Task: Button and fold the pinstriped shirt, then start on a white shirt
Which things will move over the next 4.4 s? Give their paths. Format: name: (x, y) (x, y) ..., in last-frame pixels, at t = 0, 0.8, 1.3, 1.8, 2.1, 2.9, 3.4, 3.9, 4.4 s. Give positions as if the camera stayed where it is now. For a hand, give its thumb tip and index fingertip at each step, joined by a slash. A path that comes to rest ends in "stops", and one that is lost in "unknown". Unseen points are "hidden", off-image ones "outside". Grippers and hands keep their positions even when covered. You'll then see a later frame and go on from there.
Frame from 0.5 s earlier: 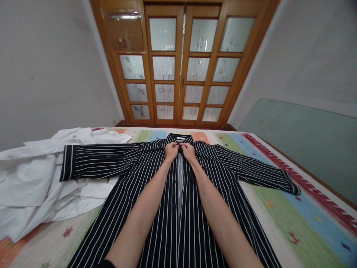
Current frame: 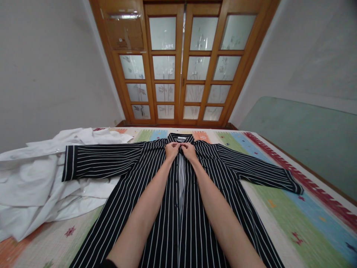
black pinstriped shirt: (178, 194) (178, 194) (178, 193) (178, 193) (178, 193) (179, 193) (178, 200) stops
left hand: (179, 144)/(179, 144) (178, 144)/(179, 143) (177, 143)/(177, 143) (178, 145)/(174, 141) (176, 146)/(175, 142) (176, 163)/(175, 156) (174, 167)/(175, 159) (174, 166)/(175, 159) (174, 158)/(176, 156)
right hand: (182, 146)/(178, 145) (181, 147)/(178, 145) (181, 147)/(178, 146) (181, 147)/(180, 145) (182, 147)/(180, 145) (183, 149)/(181, 148) (182, 157)/(184, 156) (182, 152)/(180, 152) (182, 154)/(179, 155)

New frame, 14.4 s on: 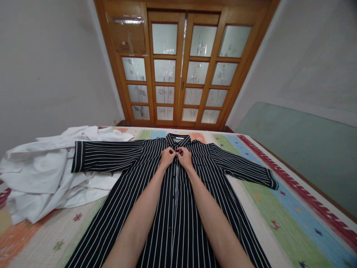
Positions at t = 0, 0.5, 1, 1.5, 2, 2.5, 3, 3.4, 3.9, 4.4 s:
left hand: (174, 152)/(174, 154) (172, 154)/(176, 152) (175, 157)/(177, 154) (176, 164)/(173, 158) (176, 164)/(173, 157) (176, 163)/(173, 157) (175, 163)/(173, 157) (174, 166)/(176, 161) (174, 166)/(176, 165) (175, 165)/(175, 165)
right hand: (177, 153)/(176, 151) (182, 153)/(179, 150) (179, 151)/(180, 148) (181, 147)/(184, 146) (185, 148)/(187, 144) (186, 146)/(190, 141) (200, 155)/(203, 150) (183, 160)/(184, 160) (184, 161)/(182, 165) (180, 162)/(178, 164)

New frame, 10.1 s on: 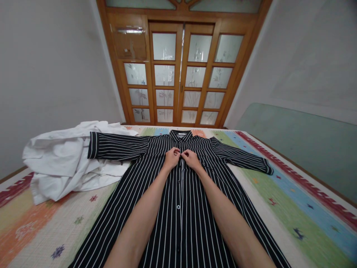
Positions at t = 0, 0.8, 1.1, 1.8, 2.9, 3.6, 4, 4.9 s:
left hand: (178, 154)/(180, 152) (177, 157)/(175, 151) (177, 159)/(180, 153) (178, 159)/(181, 153) (169, 159)/(169, 156) (181, 167)/(179, 167) (177, 165)/(176, 166) (180, 166)/(180, 168)
right hand: (182, 154)/(181, 156) (183, 155)/(181, 152) (184, 156)/(180, 151) (182, 152)/(178, 150) (186, 166)/(187, 167) (188, 161)/(185, 163) (183, 167)/(181, 168) (186, 161)/(184, 164)

